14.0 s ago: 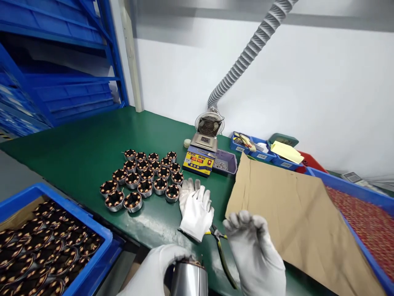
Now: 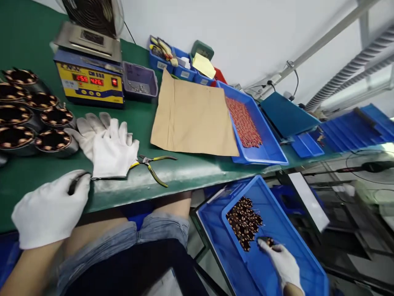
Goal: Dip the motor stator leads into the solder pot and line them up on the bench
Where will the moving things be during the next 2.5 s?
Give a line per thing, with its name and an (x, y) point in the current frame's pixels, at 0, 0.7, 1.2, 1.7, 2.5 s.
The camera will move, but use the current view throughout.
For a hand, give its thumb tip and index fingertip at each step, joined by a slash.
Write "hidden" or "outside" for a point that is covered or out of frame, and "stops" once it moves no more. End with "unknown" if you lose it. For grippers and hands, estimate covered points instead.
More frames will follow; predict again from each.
copper-wound motor stator: hidden outside (42, 191) (84, 200) (79, 205)
left hand: (79, 174)/(72, 171) (58, 183)/(63, 178) (45, 202)/(30, 191) (91, 223)/(49, 167) outside/(27, 173)

